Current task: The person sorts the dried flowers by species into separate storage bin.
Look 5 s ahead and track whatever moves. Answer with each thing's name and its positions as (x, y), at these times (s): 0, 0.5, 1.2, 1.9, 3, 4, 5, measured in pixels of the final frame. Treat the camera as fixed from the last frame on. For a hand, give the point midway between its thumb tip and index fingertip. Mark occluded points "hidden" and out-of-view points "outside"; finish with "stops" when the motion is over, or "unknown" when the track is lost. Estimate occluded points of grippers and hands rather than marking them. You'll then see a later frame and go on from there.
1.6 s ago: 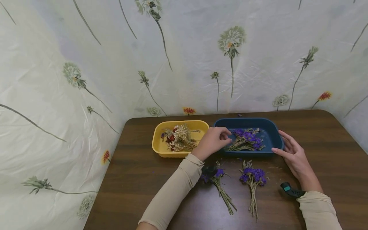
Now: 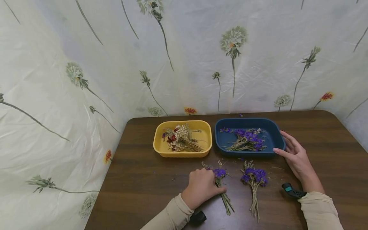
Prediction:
bunch of purple dried flowers: (220, 183) (221, 180) (221, 181) (222, 169) (222, 149) (232, 136) (244, 133)
left hand: (223, 185) (221, 184) (220, 182) (222, 173) (222, 154) (231, 141) (245, 137)

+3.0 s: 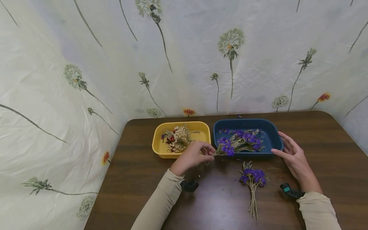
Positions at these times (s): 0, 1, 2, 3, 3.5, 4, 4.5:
bunch of purple dried flowers: (220, 149) (230, 137) (243, 134) (243, 138) stops
left hand: (220, 155) (230, 141) (244, 138) (243, 141) (245, 146) (249, 175) (254, 193)

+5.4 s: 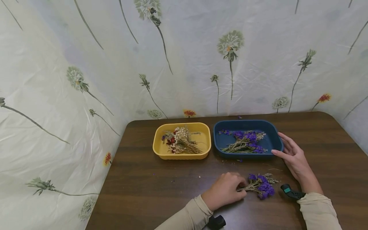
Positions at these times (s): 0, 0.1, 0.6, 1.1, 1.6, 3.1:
bunch of purple dried flowers: (255, 186) (255, 186) (255, 187) (257, 185) (257, 173) (245, 130)
left hand: (251, 187) (254, 188) (252, 186) (252, 184) (250, 173) (243, 131)

